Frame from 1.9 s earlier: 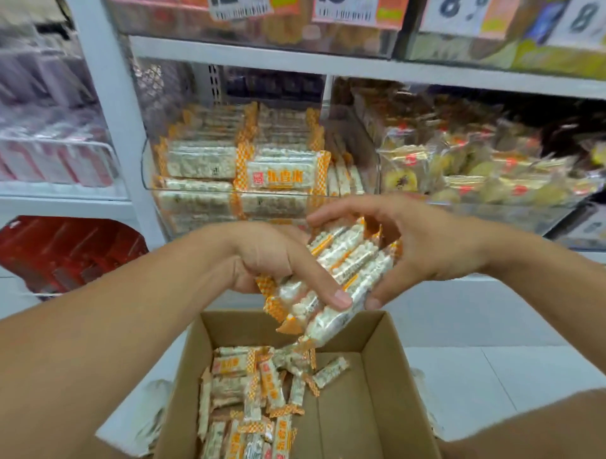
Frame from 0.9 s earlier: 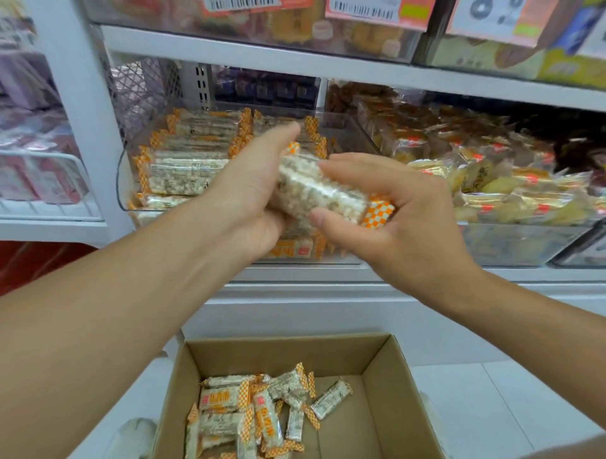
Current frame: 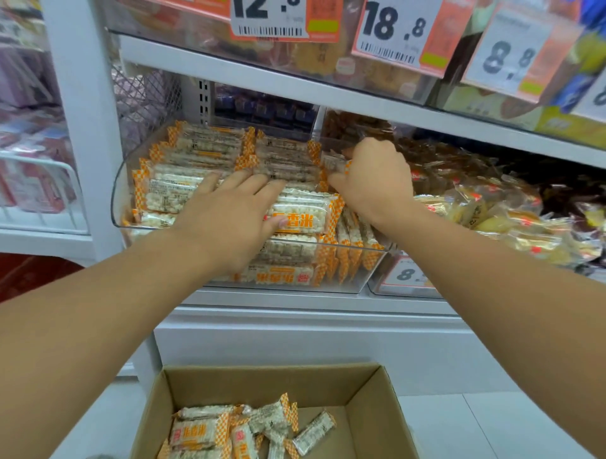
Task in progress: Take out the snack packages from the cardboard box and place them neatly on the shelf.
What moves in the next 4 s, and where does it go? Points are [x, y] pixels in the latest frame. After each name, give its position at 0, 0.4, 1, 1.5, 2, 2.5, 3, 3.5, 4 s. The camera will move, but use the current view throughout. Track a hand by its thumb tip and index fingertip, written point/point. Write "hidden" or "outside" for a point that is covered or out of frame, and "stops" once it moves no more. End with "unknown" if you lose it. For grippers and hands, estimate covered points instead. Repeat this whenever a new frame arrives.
left hand: [285, 212]/[281, 176] [284, 211]/[281, 176] [284, 213]/[281, 176] [284, 213]/[282, 177] [284, 213]/[282, 177] [285, 215]/[282, 175] outside outside outside
right hand: [336, 173]/[354, 174] [324, 150]/[334, 164] [335, 181]/[328, 163] [353, 172]/[352, 166] [355, 176]/[332, 161] [361, 172]/[335, 158] outside outside outside

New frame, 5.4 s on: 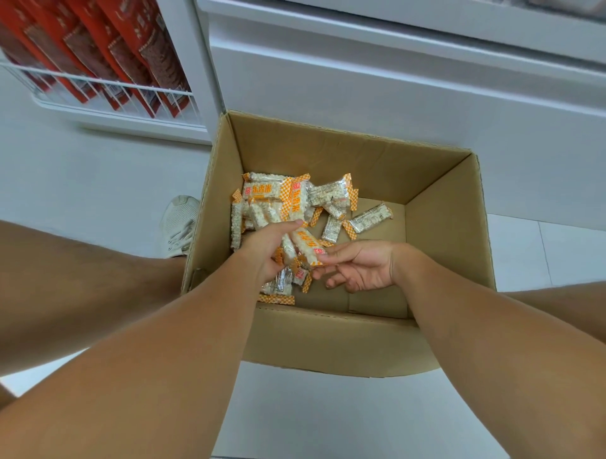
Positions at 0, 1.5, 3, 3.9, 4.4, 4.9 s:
bunch of orange-and-white rice snack bars: [289, 241] [377, 36] outside outside outside outside
left hand: [307, 224]/[296, 231] outside unknown
right hand: [315, 261]/[310, 266] outside/[437, 28] unknown

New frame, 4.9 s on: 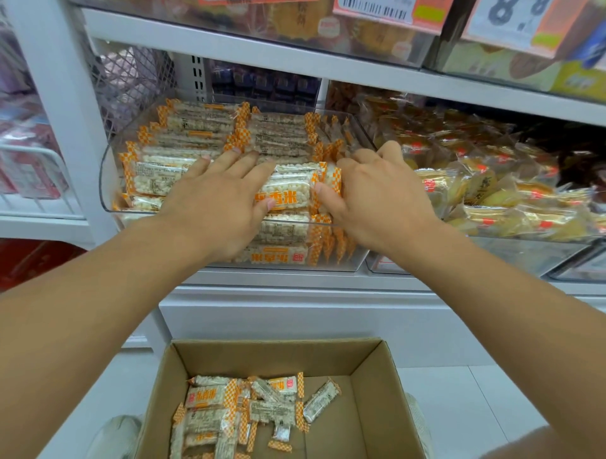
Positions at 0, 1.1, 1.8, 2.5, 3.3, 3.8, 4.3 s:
bunch of orange-and-white rice snack bars: [336, 180] [351, 182] [351, 184] [345, 193] stops
left hand: [271, 192]/[271, 150] [349, 207]/[353, 169] [338, 208]/[343, 175] [236, 427]/[217, 410] [210, 446]/[187, 436] [238, 430]/[229, 430] [230, 427]/[206, 438]
right hand: [314, 182]/[349, 186] [362, 214]/[365, 168] [351, 201]/[369, 181] [333, 455]/[340, 425] [285, 407]/[293, 410] [284, 423]/[285, 415] outside/[272, 458]

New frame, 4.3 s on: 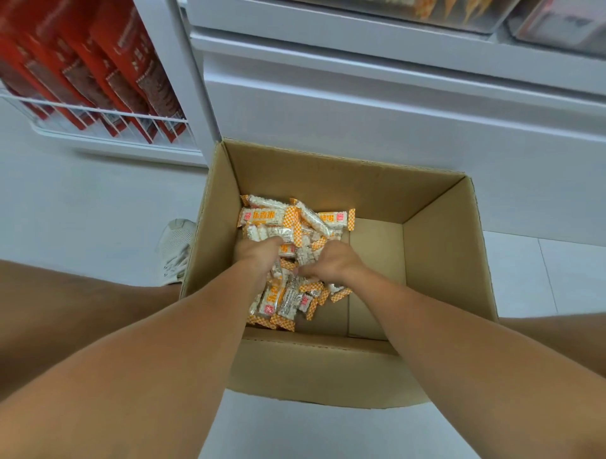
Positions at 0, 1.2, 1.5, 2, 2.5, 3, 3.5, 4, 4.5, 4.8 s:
bunch of orange-and-white rice snack bars: [279, 238] hidden hidden hidden outside outside outside outside outside outside
left hand: [283, 237]/[260, 245] outside outside outside outside outside outside outside outside outside
right hand: [291, 268]/[321, 268] outside outside outside outside outside outside outside outside outside

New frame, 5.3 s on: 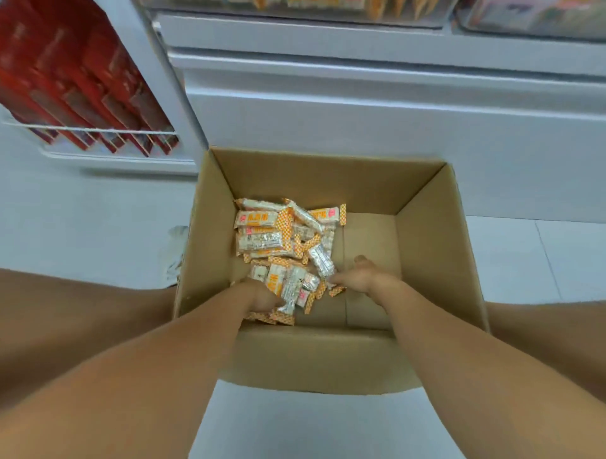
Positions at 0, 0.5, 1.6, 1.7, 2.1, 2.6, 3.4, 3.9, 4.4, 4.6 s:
bunch of orange-and-white rice snack bars: hidden [301, 281] [290, 262] [302, 250] [315, 124] outside outside outside outside outside
left hand: [286, 300]/[258, 292] [297, 274]/[290, 278] [302, 247]/[281, 260] [310, 217]/[299, 241] [326, 87]/[311, 117] unknown
right hand: [325, 279]/[354, 263] [315, 276]/[318, 276] [326, 268]/[336, 264] [310, 252]/[316, 247] [308, 171]/[317, 111] outside outside outside outside outside

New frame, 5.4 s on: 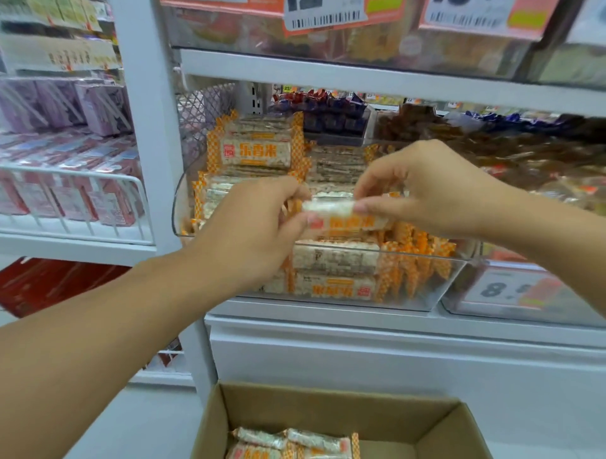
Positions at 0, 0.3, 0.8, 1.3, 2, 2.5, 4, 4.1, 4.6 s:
bunch of orange-and-white rice snack bars: hidden hidden hidden hidden outside outside [380, 256] [382, 249] [372, 251]
left hand: [315, 211]/[317, 199] [317, 207]/[325, 184] [298, 432]/[291, 417] outside outside outside [430, 290]/[383, 216] [411, 296]/[392, 220] [372, 309]/[361, 234]
right hand: [350, 209]/[356, 205] [351, 206]/[350, 195] outside outside outside outside [394, 241]/[393, 219] [412, 209]/[395, 222] [406, 256]/[373, 199]

